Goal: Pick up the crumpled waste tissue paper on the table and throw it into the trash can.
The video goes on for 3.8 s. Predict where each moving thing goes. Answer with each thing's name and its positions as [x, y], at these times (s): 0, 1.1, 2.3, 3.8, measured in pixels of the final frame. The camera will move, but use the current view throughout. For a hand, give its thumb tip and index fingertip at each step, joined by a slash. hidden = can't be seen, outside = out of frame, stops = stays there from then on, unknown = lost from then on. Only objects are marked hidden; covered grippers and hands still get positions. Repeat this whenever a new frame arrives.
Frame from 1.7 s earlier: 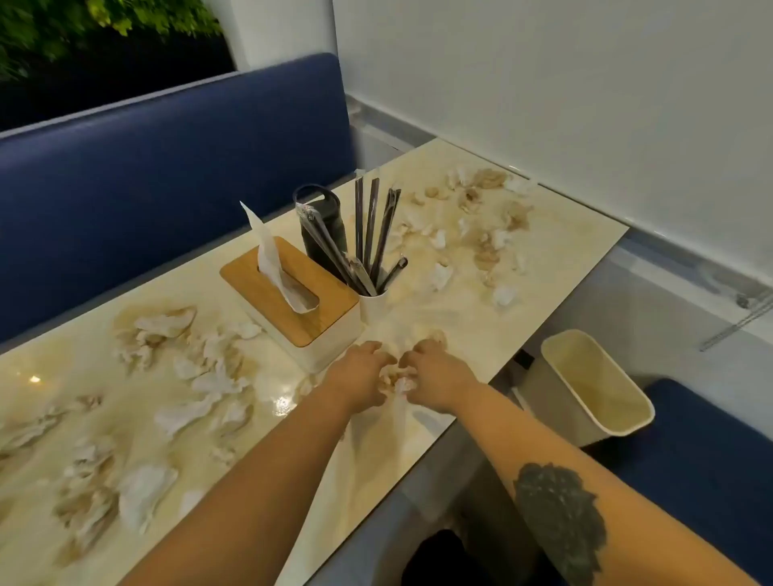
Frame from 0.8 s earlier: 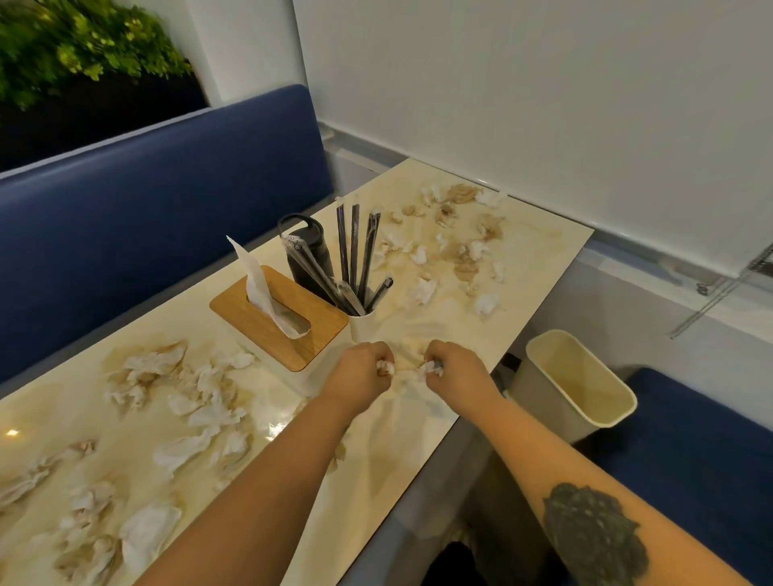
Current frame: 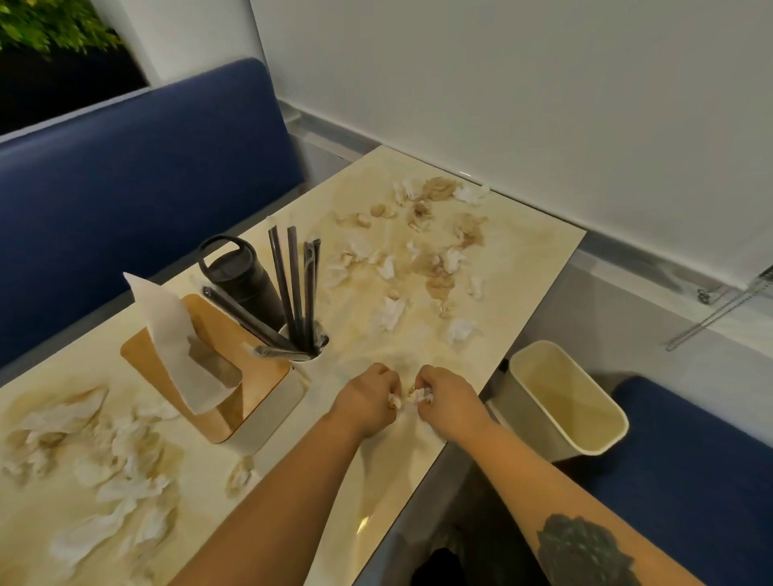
stained crumpled tissue wad: [409, 398] [575, 354] hidden hidden
white crumpled tissue ball: [459, 330] [459, 330] hidden [495, 337]
left hand: [393, 399]/[396, 388] [597, 333]/[603, 318] [480, 295]/[495, 286] [392, 315]/[403, 313]
right hand: [423, 401]/[420, 393] [612, 340]/[610, 335] [515, 318]/[511, 297] [493, 336]/[482, 333]

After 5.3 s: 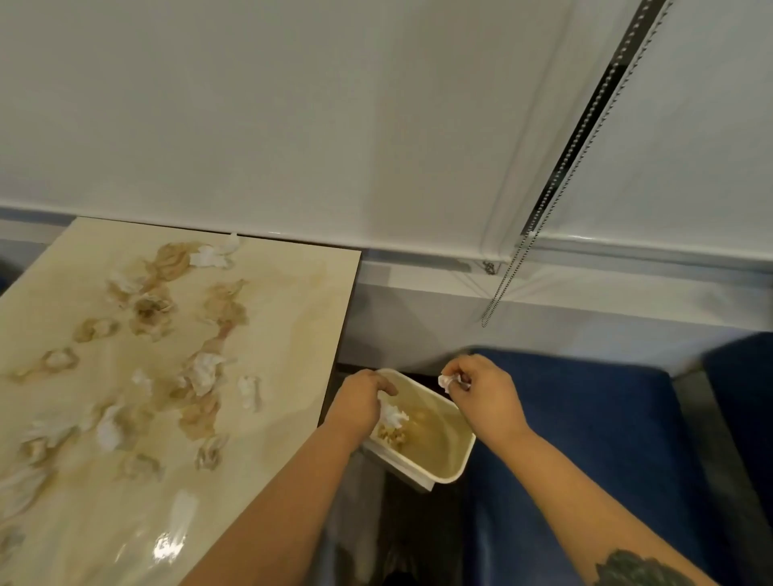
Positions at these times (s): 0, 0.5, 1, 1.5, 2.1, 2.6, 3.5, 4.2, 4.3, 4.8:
small stained tissue scrap: [210, 452] [210, 452] [210, 452] [204, 453] [197, 455] [210, 445] [234, 427] [386, 415] hidden hidden
small white tissue scrap: [249, 391] [249, 391] [249, 391] [249, 391] [249, 391] [246, 403] [318, 379] [429, 358] [431, 359] [416, 408]
left hand: [370, 397]/[393, 391] [360, 393]/[384, 385] [328, 399]/[345, 386] [232, 426]/[242, 401] [201, 462]/[179, 448] [222, 459]/[202, 443] [233, 437]/[234, 427] [386, 393]/[393, 378] [385, 390]/[394, 377] [365, 385]/[378, 373]
right hand: [449, 379]/[443, 376] [439, 391]/[432, 377] [395, 388]/[388, 370] [315, 388]/[303, 369] [261, 402]/[251, 383] [255, 406]/[233, 396] [328, 374]/[309, 380] [440, 366]/[425, 365] [441, 368]/[428, 367] [425, 387]/[415, 381]

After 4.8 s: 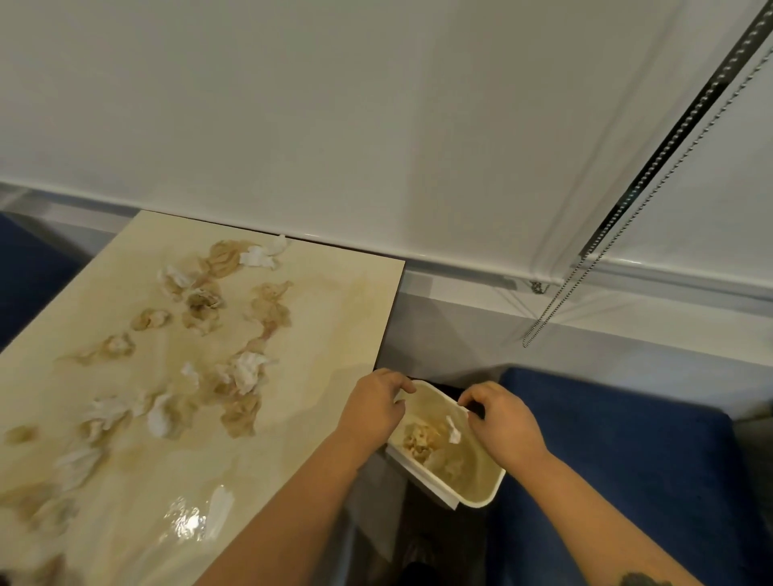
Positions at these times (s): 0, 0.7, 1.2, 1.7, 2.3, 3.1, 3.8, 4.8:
brown soaked tissue scrap: [272, 313] [272, 313] [274, 313] [276, 313] [223, 305] [232, 290] [405, 327] hidden
tan soaked tissue scrap: [271, 292] [271, 292] [271, 292] [271, 292] [271, 292] [285, 296] [438, 324] [472, 403]
left hand: [402, 401]/[415, 390] [332, 376]/[343, 361] [281, 334]/[279, 306] [270, 317]/[280, 314] [225, 300]/[227, 298] [230, 300]/[234, 294] [399, 342]/[406, 336] [418, 383]/[426, 371]
right hand: [464, 409]/[454, 402] [396, 368]/[385, 360] [383, 343]/[370, 337] [373, 320]/[361, 315] [286, 296]/[269, 285] [292, 290]/[280, 296] [437, 327]/[428, 326] [481, 404]/[468, 395]

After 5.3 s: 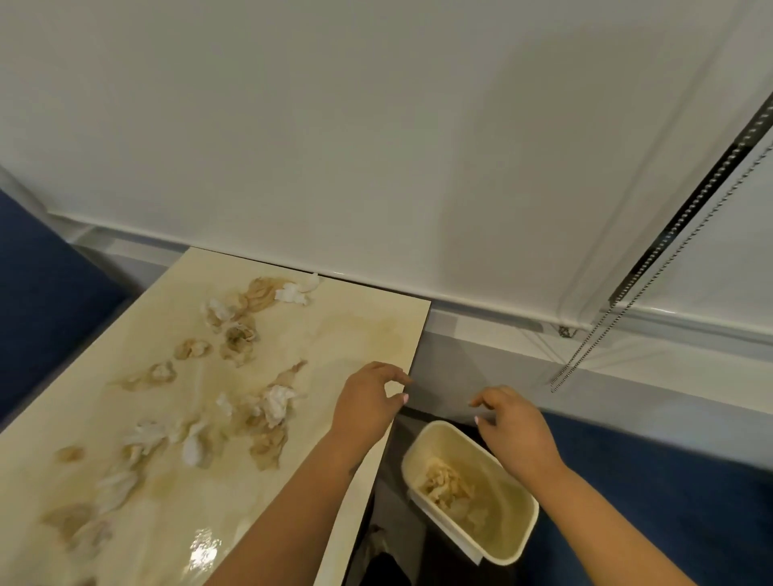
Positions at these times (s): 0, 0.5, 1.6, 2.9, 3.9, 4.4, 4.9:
white and brown crumpled tissue: [275, 404] hidden [234, 400] [218, 354] [357, 326] [460, 399] [468, 476]
flat brown soaked tissue: [267, 446] [267, 446] [267, 446] [280, 382] [398, 344] [498, 390] [517, 417]
left hand: [404, 392]/[410, 381] [298, 395]/[308, 375] [218, 406]/[224, 397] [203, 363]/[204, 352] [345, 325]/[345, 319] [444, 406]/[454, 398] [455, 445]/[473, 440]
right hand: [479, 414]/[467, 404] [411, 395]/[400, 386] [297, 400]/[285, 386] [297, 378]/[284, 380] [417, 349]/[407, 346] [512, 402]/[502, 394] [532, 432]/[527, 425]

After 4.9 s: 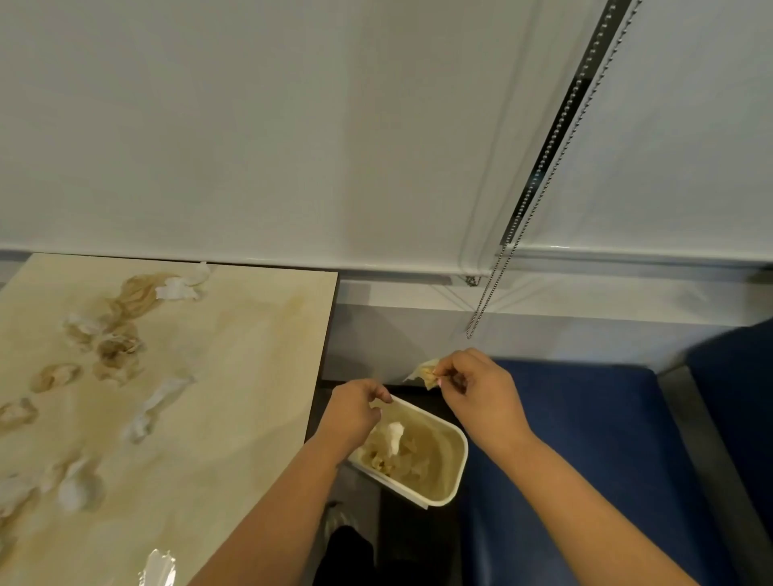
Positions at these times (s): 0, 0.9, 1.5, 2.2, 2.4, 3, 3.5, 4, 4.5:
small white tissue wad: [77, 487] [77, 487] [74, 480] [71, 472] [65, 465] [48, 443] [132, 384] [291, 367] [368, 403]
white tissue strip: [157, 408] [157, 408] [157, 408] [157, 408] [157, 408] [157, 417] [215, 361] [324, 347] [394, 355]
left hand: [378, 411]/[393, 402] [292, 381]/[303, 374] [92, 469]/[97, 429] [68, 492]/[87, 470] [39, 483]/[65, 457] [41, 451]/[58, 427] [130, 388]/[146, 369] [294, 371]/[300, 359] [368, 409]/[376, 388]
right hand: [442, 383]/[436, 377] [387, 387]/[380, 368] [211, 380]/[197, 367] [133, 419]/[114, 405] [126, 426]/[103, 409] [158, 413]/[145, 421] [219, 363]/[200, 374] [328, 347]/[310, 353] [402, 357]/[385, 359]

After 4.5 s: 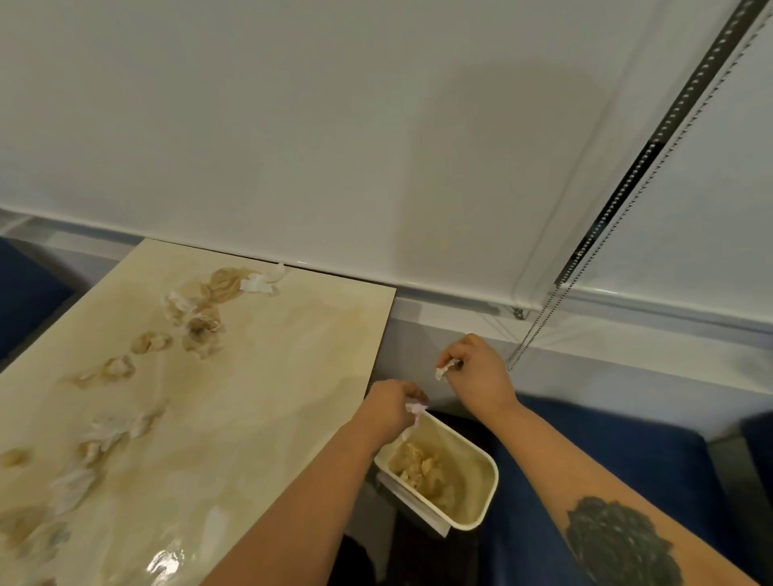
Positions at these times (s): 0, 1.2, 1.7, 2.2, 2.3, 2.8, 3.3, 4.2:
large brown crumpled tissue: [225, 284] [225, 284] [225, 284] [225, 284] [225, 284] [246, 278] [233, 270] [253, 258]
white crumpled tissue with tail: [258, 283] [258, 283] [258, 283] [258, 283] [258, 283] [258, 283] [244, 300] [282, 289]
left hand: [415, 416]/[423, 398] [348, 366]/[353, 352] [297, 344]/[300, 328] [235, 299]/[235, 274] [226, 294]/[233, 269] [234, 284]/[245, 272] [209, 278]/[226, 270] [230, 271]/[247, 259]
right hand: [453, 371]/[438, 370] [423, 391]/[413, 376] [360, 343]/[349, 320] [309, 307]/[299, 290] [303, 302]/[293, 286] [270, 283]/[267, 262] [249, 294]/[249, 274] [297, 281]/[280, 284]

